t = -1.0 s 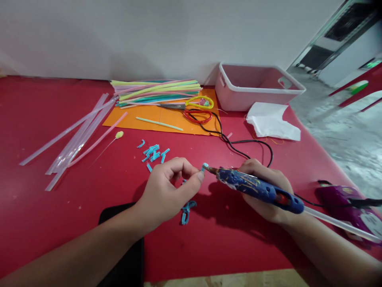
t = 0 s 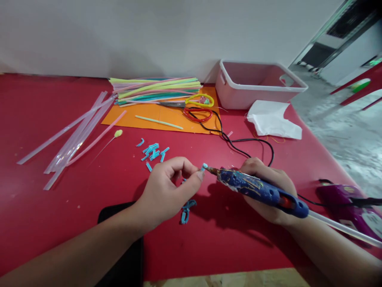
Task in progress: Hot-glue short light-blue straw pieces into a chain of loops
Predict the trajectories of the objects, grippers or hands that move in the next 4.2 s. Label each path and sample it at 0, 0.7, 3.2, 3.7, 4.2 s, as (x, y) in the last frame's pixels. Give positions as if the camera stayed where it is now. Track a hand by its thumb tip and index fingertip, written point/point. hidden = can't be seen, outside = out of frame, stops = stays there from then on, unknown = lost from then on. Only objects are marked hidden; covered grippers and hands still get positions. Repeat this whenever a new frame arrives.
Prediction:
blue hot glue gun: (258, 190) (257, 190) (266, 179) (259, 183) (258, 183)
short curved light-blue straw piece: (204, 167) (204, 167) (206, 161) (202, 158) (206, 160)
left hand: (201, 172)/(193, 185) (200, 173)/(193, 183) (203, 169)/(202, 173) (202, 166)/(200, 166) (207, 169)/(205, 169)
right hand: (237, 191)/(240, 184) (238, 189)/(240, 184) (232, 182)/(238, 179) (238, 187)/(238, 186) (239, 187)/(238, 184)

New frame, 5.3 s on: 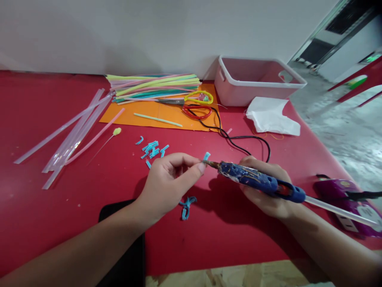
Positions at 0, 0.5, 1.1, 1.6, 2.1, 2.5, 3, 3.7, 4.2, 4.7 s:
blue hot glue gun: (257, 179) (257, 178) (258, 177) (259, 180) (253, 180) (253, 180) (254, 180) (257, 182) (258, 182) (260, 188)
left hand: (208, 166)/(202, 170) (206, 166)/(202, 171) (205, 167)/(199, 174) (204, 165)/(199, 171) (198, 165)/(196, 172) (199, 166)/(197, 174) (200, 166)/(197, 174) (205, 165)/(200, 172) (204, 166)/(198, 174) (196, 164)/(194, 174)

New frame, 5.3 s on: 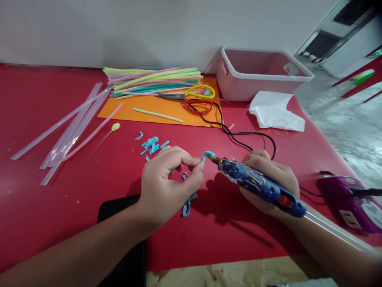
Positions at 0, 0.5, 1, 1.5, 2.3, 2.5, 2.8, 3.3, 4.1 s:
blue hot glue gun: (259, 184) (259, 183) (260, 183) (260, 183) (265, 186) (265, 186) (266, 185) (267, 186) (262, 182)
right hand: (236, 181)/(239, 177) (237, 179)/(241, 176) (237, 179)/(241, 177) (236, 179)/(240, 177) (240, 183)/(244, 180) (240, 182)/(244, 180) (241, 182)/(246, 181) (242, 181)/(245, 179) (239, 178)/(240, 175)

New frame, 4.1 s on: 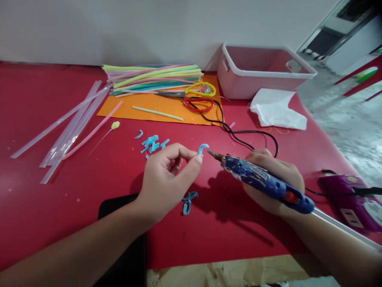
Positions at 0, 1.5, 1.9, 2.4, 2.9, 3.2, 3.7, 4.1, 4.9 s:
blue hot glue gun: (263, 181) (259, 179) (260, 179) (261, 181) (260, 183) (260, 183) (261, 180) (272, 183) (286, 197)
short curved light-blue straw piece: (202, 147) (208, 149) (208, 149) (209, 150) (210, 150) (209, 151) (208, 149) (207, 147) (225, 174)
left hand: (198, 157)/(195, 165) (205, 159)/(201, 167) (206, 159)/(201, 167) (206, 161)/(201, 168) (207, 161)/(202, 168) (206, 161)/(201, 169) (204, 159)/(198, 167) (204, 157)/(201, 162) (216, 171)/(221, 178)
right hand: (240, 177)/(241, 174) (238, 177)/(241, 174) (238, 177)/(240, 173) (238, 178)/(240, 175) (239, 179)/(242, 177) (239, 180)/(241, 177) (238, 177)/(241, 174) (242, 179)/(247, 176) (253, 192)/(256, 186)

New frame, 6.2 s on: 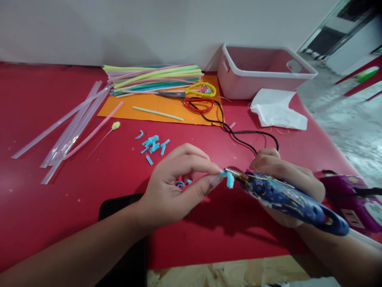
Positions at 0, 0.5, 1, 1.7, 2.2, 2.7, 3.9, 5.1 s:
blue hot glue gun: (289, 201) (290, 201) (291, 201) (290, 202) (290, 204) (283, 159) (238, 159) (238, 159)
short curved light-blue straw piece: (229, 176) (228, 175) (227, 173) (225, 171) (224, 170) (217, 159) (237, 206) (233, 198)
left hand: (220, 177)/(221, 182) (221, 175)/(221, 183) (219, 175)/(221, 182) (218, 174)/(220, 179) (218, 174)/(220, 180) (206, 168)/(212, 170) (219, 202)/(226, 203) (230, 200)/(226, 210)
right hand: (253, 192)/(254, 185) (252, 190)/(254, 185) (252, 189)/(255, 185) (254, 190)/(256, 186) (255, 192)/(255, 187) (252, 165)/(259, 150) (242, 213)/(241, 213) (239, 198)/(238, 205)

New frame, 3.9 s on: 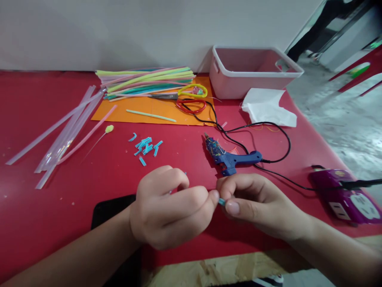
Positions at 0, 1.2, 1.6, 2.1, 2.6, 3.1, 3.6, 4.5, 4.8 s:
blue hot glue gun: (227, 157) (227, 157) (227, 157) (224, 161) (249, 184) (244, 188) (245, 188) (259, 191) (250, 191)
short curved light-blue straw piece: (222, 203) (219, 195) (215, 171) (202, 158) (196, 153) (200, 159) (201, 160) stops
left hand: (206, 200)/(211, 200) (215, 197)/(211, 206) (207, 179)/(208, 186) (198, 166)/(200, 169) (193, 158)/(194, 170) (200, 164)/(199, 177) (198, 167)/(202, 176) stops
right hand: (224, 209)/(226, 209) (224, 195)/(224, 202) (249, 155)/(238, 142) (243, 166)/(228, 153) (238, 175)/(230, 172) (238, 175)/(227, 172) (238, 176)/(227, 171) (245, 176)/(236, 170) (241, 177)/(229, 172)

